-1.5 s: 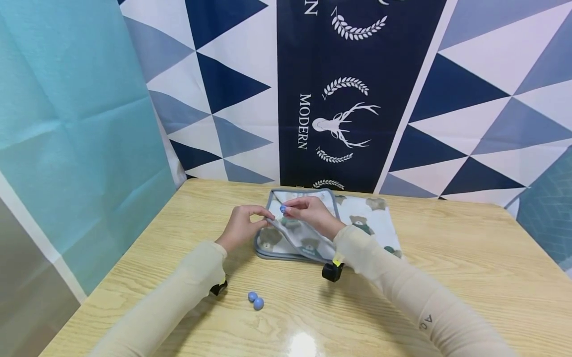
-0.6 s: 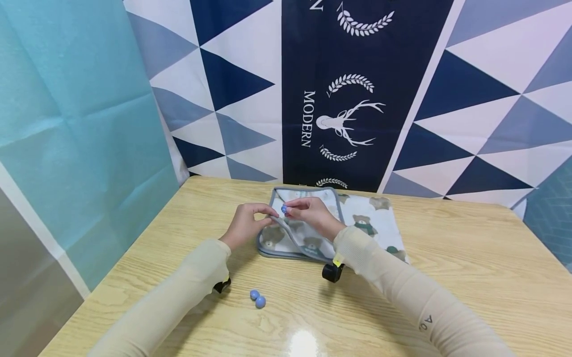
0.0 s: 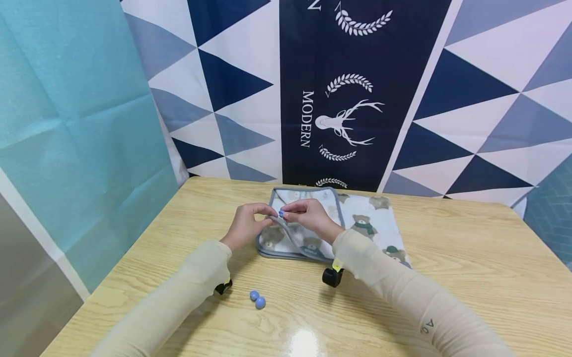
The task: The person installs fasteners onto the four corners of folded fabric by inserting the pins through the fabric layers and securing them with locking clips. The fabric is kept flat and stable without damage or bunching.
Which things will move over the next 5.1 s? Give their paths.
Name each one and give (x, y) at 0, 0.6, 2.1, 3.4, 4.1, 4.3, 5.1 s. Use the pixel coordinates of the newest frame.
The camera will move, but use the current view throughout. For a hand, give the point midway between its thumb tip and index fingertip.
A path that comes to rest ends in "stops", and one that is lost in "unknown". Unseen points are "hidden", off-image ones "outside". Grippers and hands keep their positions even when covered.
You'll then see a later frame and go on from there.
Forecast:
left hand: (286, 218) (284, 219) (269, 235) (231, 269) (234, 276) (235, 274) (257, 250)
right hand: (291, 212) (290, 223) (340, 189) (290, 226) (281, 249) (280, 251) (282, 236)

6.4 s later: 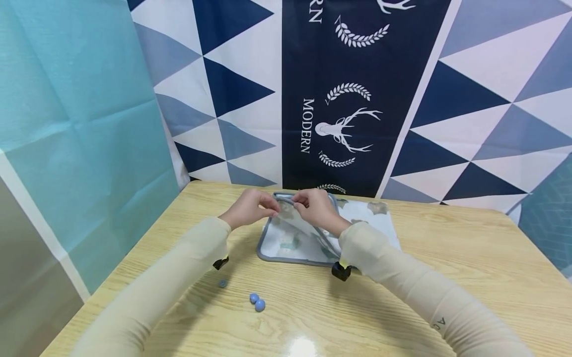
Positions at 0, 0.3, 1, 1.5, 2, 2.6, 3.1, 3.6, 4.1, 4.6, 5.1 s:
blue round fastener cap: (259, 305) (259, 305) (259, 305) (259, 305) (259, 305) (257, 305) (260, 296) (271, 252) (293, 205) stops
right hand: (302, 204) (300, 206) (297, 210) (291, 218) (266, 284) (259, 298) (265, 300) (278, 253) (299, 204) stops

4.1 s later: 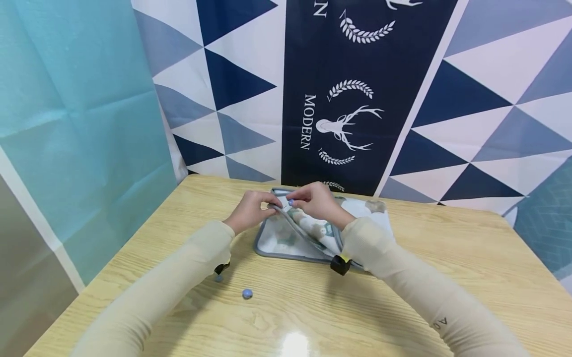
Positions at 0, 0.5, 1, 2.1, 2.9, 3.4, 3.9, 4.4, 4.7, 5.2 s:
small pale blue pin: (218, 278) (218, 278) (218, 278) (218, 278) (218, 278) (218, 278) (218, 278) (221, 275) (222, 274) (233, 262)
left hand: (289, 210) (294, 208) (295, 209) (291, 208) (274, 196) (247, 223) (230, 273) (233, 278) (233, 276) (243, 263)
right hand: (298, 202) (301, 199) (299, 202) (298, 206) (315, 196) (335, 197) (315, 207) (283, 248) (281, 251) (285, 241)

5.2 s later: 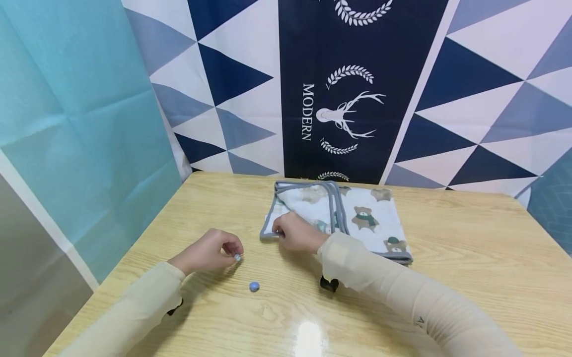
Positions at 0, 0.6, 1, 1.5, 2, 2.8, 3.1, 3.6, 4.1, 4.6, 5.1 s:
bear-print folded blanket: (337, 219) (345, 213) (346, 212) (346, 212) (346, 213) (343, 217) (343, 219) (344, 221) (344, 220) (345, 220) (344, 213)
blue round fastener cap: (254, 287) (254, 287) (254, 287) (254, 287) (254, 287) (254, 287) (254, 287) (253, 294) (257, 298) (258, 301) (279, 209)
small pale blue pin: (238, 257) (267, 221) hidden hidden hidden hidden hidden hidden hidden hidden hidden
left hand: (248, 258) (276, 223) (284, 213) (287, 211) (289, 208) (284, 208) stops
right hand: (289, 235) (296, 207) (298, 203) (297, 204) (292, 207) (285, 217) (263, 274) (262, 298) (263, 300) (264, 303) (287, 212)

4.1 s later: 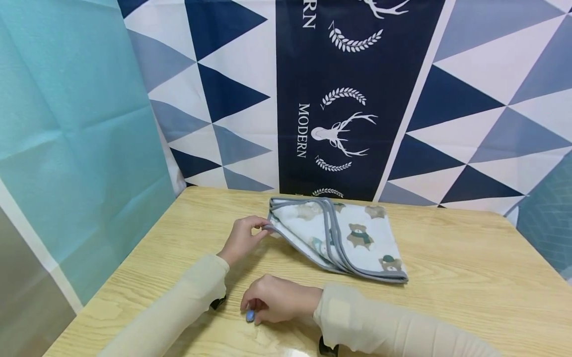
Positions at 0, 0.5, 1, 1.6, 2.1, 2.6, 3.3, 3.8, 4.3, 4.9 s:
blue round fastener cap: (250, 315) (251, 318) (274, 224) (285, 212) (283, 213) (283, 216) (282, 220) (277, 223) (272, 242) (273, 251)
left hand: (281, 228) (281, 229) (279, 227) (283, 224) (284, 223) (284, 224) (285, 226) (282, 230) (274, 245) (280, 247)
right hand: (256, 317) (257, 321) (282, 227) (295, 210) (293, 214) (293, 215) (291, 219) (316, 210) unknown

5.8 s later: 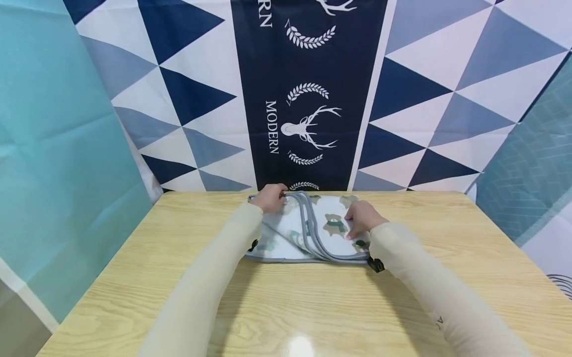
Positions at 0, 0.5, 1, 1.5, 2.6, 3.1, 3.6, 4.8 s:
left hand: (296, 194) (285, 202) (255, 229) (261, 220) (296, 197) (270, 213) (248, 232) (308, 188)

